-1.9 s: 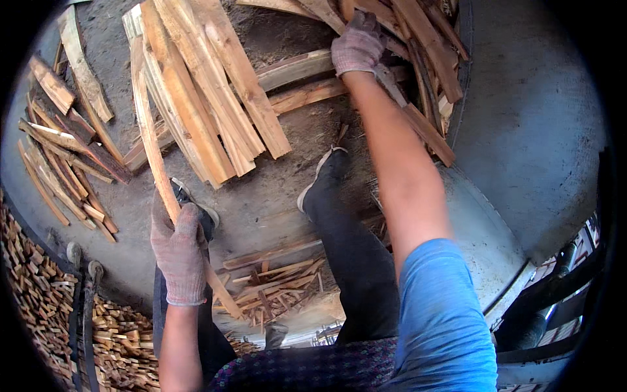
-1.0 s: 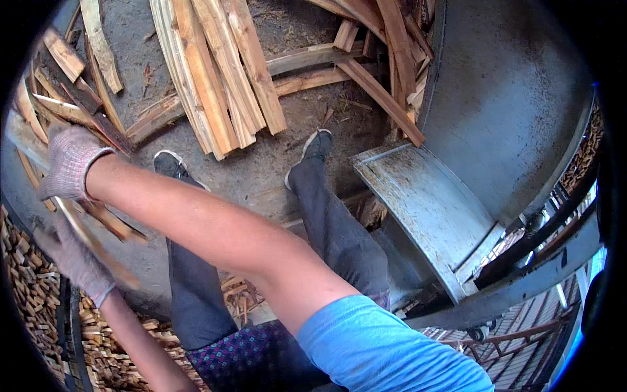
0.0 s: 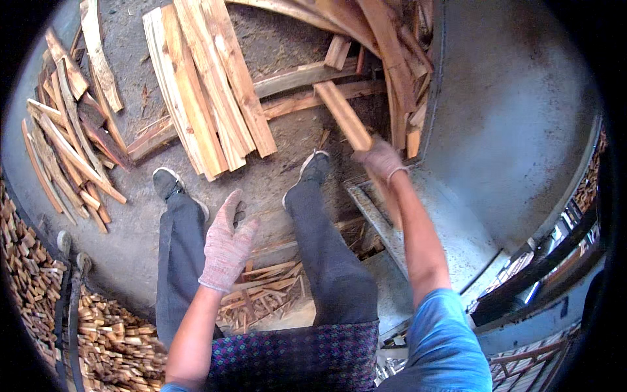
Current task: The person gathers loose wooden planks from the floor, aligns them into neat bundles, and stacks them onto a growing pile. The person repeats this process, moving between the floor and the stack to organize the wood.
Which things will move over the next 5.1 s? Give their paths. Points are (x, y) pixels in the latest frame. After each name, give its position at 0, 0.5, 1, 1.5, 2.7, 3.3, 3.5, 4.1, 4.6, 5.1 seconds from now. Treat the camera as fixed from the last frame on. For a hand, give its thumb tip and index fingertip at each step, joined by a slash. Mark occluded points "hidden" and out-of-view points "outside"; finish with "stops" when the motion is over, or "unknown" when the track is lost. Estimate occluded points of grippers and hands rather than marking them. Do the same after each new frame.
flat tan plank: (355, 132) (217, 141) (185, 96) (185, 96) hidden hidden hidden hidden hidden hidden
long wide brown plank: (390, 49) (390, 49) (376, 32) (295, 58) (208, 95) stops
golden plank: (333, 18) (333, 18) (333, 18) (333, 18) (246, 49) (230, 70) stops
thin dark stick: hidden hidden hidden hidden (366, 43) (384, 41) (369, 46) hidden hidden hidden
long pale slat: hidden hidden hidden hidden hidden hidden hidden (366, 20) (312, 59) (92, 157)
rough-edged slat: hidden hidden hidden hidden hidden hidden hidden (373, 9) (319, 47) (107, 157)
left hand: (252, 224)/(234, 194) (199, 190)/(182, 173) (215, 211)/(200, 182) (248, 200)/(232, 178) (213, 193)/(207, 175) (225, 194)/(215, 176) (236, 198)/(225, 182) (236, 207)/(221, 187) (223, 209)/(211, 187) (181, 223)/(135, 201)
right hand: (352, 154)/(364, 148) (237, 175)/(268, 142) (376, 69)/(393, 71) (308, 109)/(327, 95) (239, 54)/(258, 51) (368, 63)/(389, 66) (357, 59)/(369, 65) (353, 31)/(378, 16) (296, 66)/(308, 69) (125, 150)/(142, 106)

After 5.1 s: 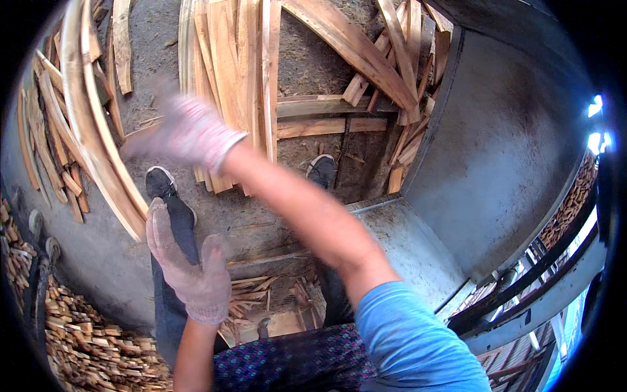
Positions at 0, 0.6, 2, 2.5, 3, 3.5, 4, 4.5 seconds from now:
long pale slat: (93, 137) (96, 78) stops
rough-edged slat: (110, 142) (78, 127) stops
wide plank with dark knot: (348, 49) (339, 50) (266, 92) stops
wide gray-tan plank: (398, 44) (398, 44) (406, 67) (386, 59) (328, 92) (275, 84) stops
pale mottled plank: hidden hidden hidden (397, 54) (322, 64) (189, 112) stops
plank with red bark edge: hidden hidden (387, 76) (387, 76) (387, 76) (363, 59) (375, 78) (271, 141)
slim yellowish slat: hidden hidden hidden hidden (374, 58) (372, 55) (357, 83) (312, 156)
left hand: (210, 238)/(160, 206) (249, 243)/(229, 204) (254, 242)/(235, 212) (266, 237)/(249, 206) (268, 238)/(252, 206) (263, 242)/(248, 211) (270, 212)/(255, 187) (259, 208)/(259, 202)
right hand: (147, 143)/(171, 98) (346, 87)/(366, 78) (392, 78)/(407, 83) (350, 61)/(370, 69) (271, 145)/(292, 131) (333, 63)/(344, 72) (320, 111)/(318, 114) (243, 263)/(263, 230)

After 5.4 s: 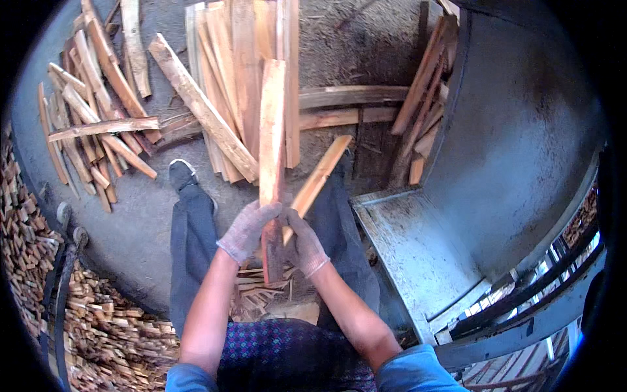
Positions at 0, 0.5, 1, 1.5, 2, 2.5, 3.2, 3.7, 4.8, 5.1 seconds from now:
plank with red bark edge: (271, 157) (196, 139) (170, 152) (192, 151) (181, 158) (187, 149) (105, 202) (107, 205) (118, 188) (113, 190)
slim yellowish slat: (315, 184) (269, 102) (213, 82) stops
reddish-brown plank: (419, 76) (419, 76) (426, 77) (390, 100) (280, 82) stops
thin strip with ragged bark: (423, 108) (423, 108) (423, 108) (423, 108) (428, 96) (333, 94) (107, 199) (114, 197) (130, 175) (142, 172)
left hand: (286, 202)/(293, 202) (228, 186)/(233, 180) (182, 185)/(186, 185) (191, 181)/(195, 182) (183, 184)/(186, 182) (203, 183)/(209, 179) (184, 201)/(201, 190) (183, 199)/(200, 185) (198, 198)/(214, 184) (195, 198)/(212, 184)
right hand: (297, 212)/(286, 214) (263, 165)/(285, 156) (396, 101)/(415, 103) (373, 99)/(381, 100) (396, 114)/(405, 121) (328, 138)/(335, 139) (211, 209)/(219, 198) (209, 208)/(216, 198) (213, 222)/(220, 199) (216, 219)/(222, 196)

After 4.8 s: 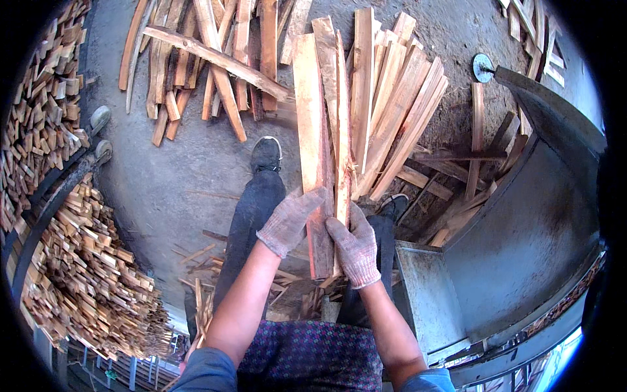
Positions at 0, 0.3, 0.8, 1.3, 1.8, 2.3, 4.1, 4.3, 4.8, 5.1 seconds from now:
plank with red bark edge: (313, 152) (313, 154) (274, 140) (281, 142) (295, 137) (352, 137) hidden hidden (364, 102) (364, 102)
thin strip with ragged bark: (343, 152) (345, 155) (325, 141) (360, 93) (356, 92) hidden hidden hidden hidden hidden
left hand: (317, 192)/(325, 185) (319, 191)/(326, 183) (286, 170)/(299, 157) (287, 169)/(304, 157) (313, 177)/(318, 169) (321, 176)/(326, 165) (197, 288)/(203, 277) (180, 308)/(184, 293) (167, 298)/(167, 292) (267, 189)/(257, 181)
right hand: (331, 220)/(335, 202) (333, 220)/(337, 200) (327, 196)/(333, 180) (354, 172)/(378, 160) (303, 218)/(320, 200) (344, 215)/(364, 202) outside outside (382, 312)/(387, 295) (392, 214)/(395, 216)

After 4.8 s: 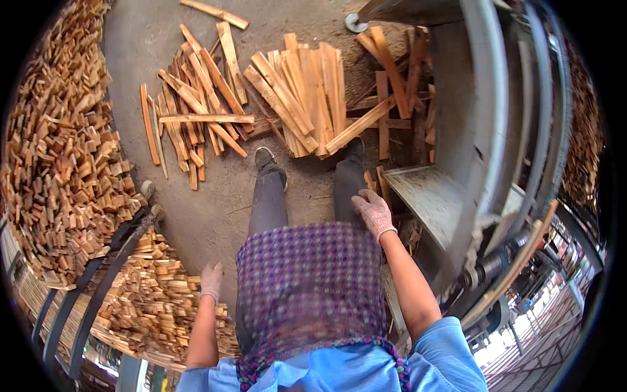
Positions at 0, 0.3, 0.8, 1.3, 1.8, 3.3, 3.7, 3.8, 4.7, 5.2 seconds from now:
light orange slat: (361, 124) (361, 124) (347, 134) (313, 106) (313, 106) hidden hidden hidden hidden hidden
slender brown stick: (265, 113) (254, 115) (235, 121) hidden hidden (223, 105) stops
flat cream plank: hidden hidden hidden (385, 92) (369, 93) (262, 99) (263, 96) (264, 101) (262, 91) (251, 99)
bunch of brown planks: (397, 78) (397, 78) (397, 78) (397, 78) (393, 103) (303, 108) (300, 99) (295, 102) (294, 106) hidden
narrow orange slat: hidden hidden hidden hidden hidden hidden hidden hidden (333, 108) (295, 109)
left hand: (219, 264)/(220, 264) (262, 171)/(257, 173) (255, 142)/(249, 146) (293, 117)/(281, 100) (376, 105)/(370, 114) (277, 124)/(273, 122) (283, 126)/(266, 122) (288, 130)/(266, 123) (269, 113)/(260, 112) (268, 125)/(263, 126)
right hand: (354, 198)/(362, 192) (348, 146)/(361, 151) (332, 144)/(341, 149) (371, 120)/(379, 123) (401, 94)/(415, 88) (316, 128)/(321, 119) (298, 117)/(313, 108) (294, 126)/(305, 110) (338, 145)/(342, 145) (301, 143)/(308, 140)

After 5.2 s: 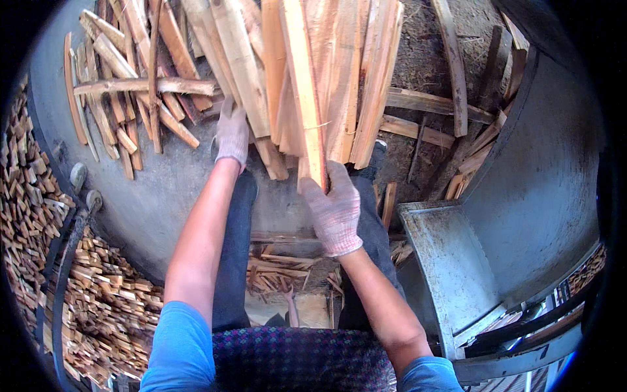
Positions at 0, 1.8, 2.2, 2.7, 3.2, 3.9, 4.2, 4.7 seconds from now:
flat cream plank: (218, 54) (219, 72) (219, 72) (219, 72) hidden hidden hidden hidden
narrow orange slat: (306, 98) (348, 97) (348, 97) (348, 97) hidden hidden hidden hidden
thin gray-brown stick: (418, 145) (418, 145) (418, 145) (428, 119) hidden hidden hidden hidden
large bundle of planks: hidden (303, 96) (303, 96) (303, 96) (308, 98) (298, 84) (295, 103) (324, 201)
left hand: (243, 104)/(234, 100) (273, 213)/(256, 173) (279, 224)/(271, 179) (234, 144)/(231, 135) (206, 55)/(215, 58) (221, 46)/(247, 48) (217, 55)/(241, 55) (174, 221)/(225, 192)
right hand: (306, 181)/(320, 170) (395, 117)/(389, 117) (404, 121)/(401, 134) (411, 127)/(430, 120) (408, 39)/(379, 45) (380, 40)/(351, 45) (381, 44)/(355, 49) (443, 102)/(403, 97)

